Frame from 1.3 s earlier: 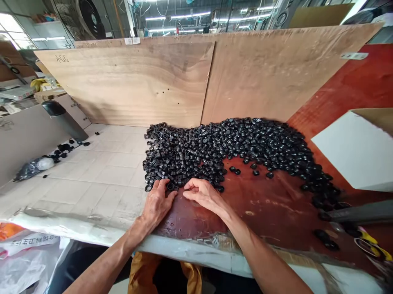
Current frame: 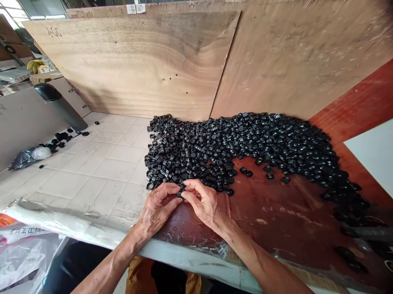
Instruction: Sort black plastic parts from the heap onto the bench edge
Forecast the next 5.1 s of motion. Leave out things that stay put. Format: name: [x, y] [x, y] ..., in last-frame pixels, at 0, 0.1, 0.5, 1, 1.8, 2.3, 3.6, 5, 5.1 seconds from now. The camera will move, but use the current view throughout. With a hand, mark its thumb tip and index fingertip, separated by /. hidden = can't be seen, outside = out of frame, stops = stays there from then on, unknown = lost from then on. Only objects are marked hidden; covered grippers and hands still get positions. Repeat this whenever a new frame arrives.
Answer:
black plastic part: [180, 194] [181, 195] [180, 197] [179, 194] [182, 193] [180, 193] [181, 197] [174, 236] [174, 236]
right hand: [185, 192]/[182, 186] [185, 192]/[183, 187] [187, 192]/[189, 204] [183, 197]/[181, 197] [187, 190]/[188, 203] [186, 193]/[185, 198] [184, 197]/[183, 198] [206, 192]/[206, 192] [211, 193]/[214, 191]

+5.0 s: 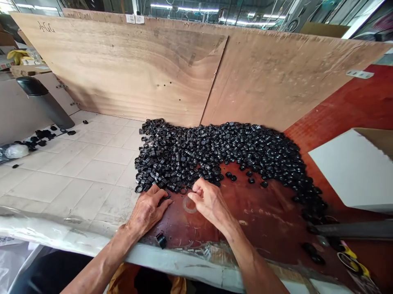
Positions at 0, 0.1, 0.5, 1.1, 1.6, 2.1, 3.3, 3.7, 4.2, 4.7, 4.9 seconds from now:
right hand: [195, 196]/[195, 196] [199, 196]/[202, 195] [197, 197]/[194, 194] [183, 197]/[183, 193] [178, 199]/[176, 195] [174, 199]/[174, 199] [173, 199]/[182, 212] [175, 199]/[175, 203] [174, 200]/[180, 209] [176, 199]/[176, 201] [176, 201]/[175, 201]

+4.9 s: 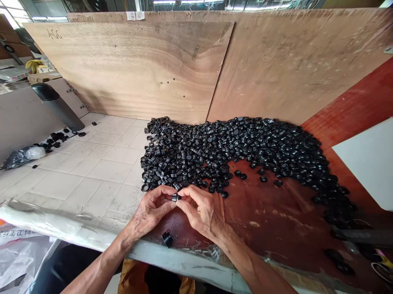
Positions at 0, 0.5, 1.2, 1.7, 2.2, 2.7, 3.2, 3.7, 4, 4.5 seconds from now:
black plastic part: [175, 198] [178, 236] stops
black plastic part: hidden hidden [176, 200] [179, 199] [184, 201] [172, 198] [177, 196] [181, 195] stops
left hand: [176, 202]/[176, 197] [179, 213]/[172, 218] [178, 202]/[181, 198] [180, 199]/[180, 200] [181, 201]/[183, 202] [179, 197]/[181, 194] [175, 198]/[180, 193] [182, 200]/[179, 192] [181, 199]/[179, 190] [180, 200]/[179, 193]
right hand: [181, 200]/[179, 200] [201, 193]/[204, 198] [192, 199]/[185, 194] [184, 201]/[179, 200] [184, 207]/[186, 205] [189, 201]/[190, 201] [180, 203]/[180, 200] [187, 197]/[179, 193] [186, 197]/[183, 192] [184, 196]/[181, 195]

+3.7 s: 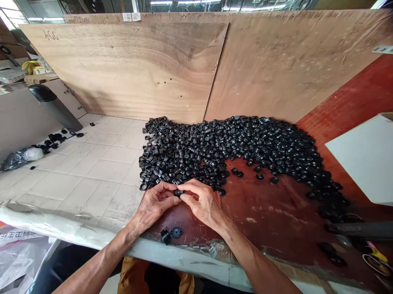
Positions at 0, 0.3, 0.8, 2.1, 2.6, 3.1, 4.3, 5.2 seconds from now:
black plastic part: [178, 193] [178, 191] [178, 192] [176, 194] [169, 210] [158, 233] stops
left hand: [180, 198]/[177, 191] [179, 197]/[177, 188] [178, 198]/[177, 192] [177, 197]/[177, 192] [173, 211]/[173, 211] [170, 193]/[170, 186] [176, 198]/[180, 195] [174, 197]/[177, 193]
right hand: [185, 195]/[177, 192] [184, 195]/[180, 190] [182, 195]/[179, 193] [181, 196]/[179, 196] [180, 197]/[185, 206] [187, 193]/[182, 186] [186, 198]/[177, 194] [188, 195]/[184, 190]

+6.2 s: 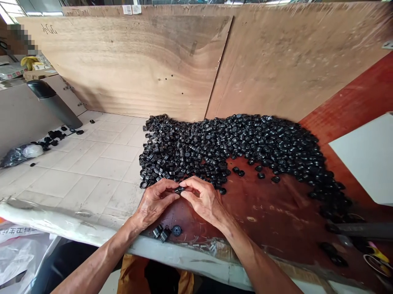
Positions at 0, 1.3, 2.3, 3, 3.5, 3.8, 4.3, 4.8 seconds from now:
black plastic part: [179, 190] [178, 188] [177, 191] [166, 222] stops
black plastic part: hidden hidden hidden hidden [160, 192] [156, 193] [174, 191] [176, 188]
left hand: [177, 195]/[179, 188] [176, 193]/[178, 187] [172, 194]/[177, 189] [160, 186]/[156, 186] [165, 188]/[167, 189] [159, 192]/[161, 187] [173, 193]/[177, 188] [175, 191]/[176, 185]

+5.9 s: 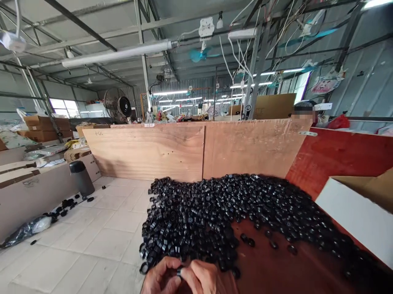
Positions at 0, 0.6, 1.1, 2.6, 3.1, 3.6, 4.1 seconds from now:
black plastic part: [180, 266] [180, 261] [180, 264] outside stops
black plastic part: hidden hidden hidden [168, 265] [174, 260] [180, 263] [180, 264]

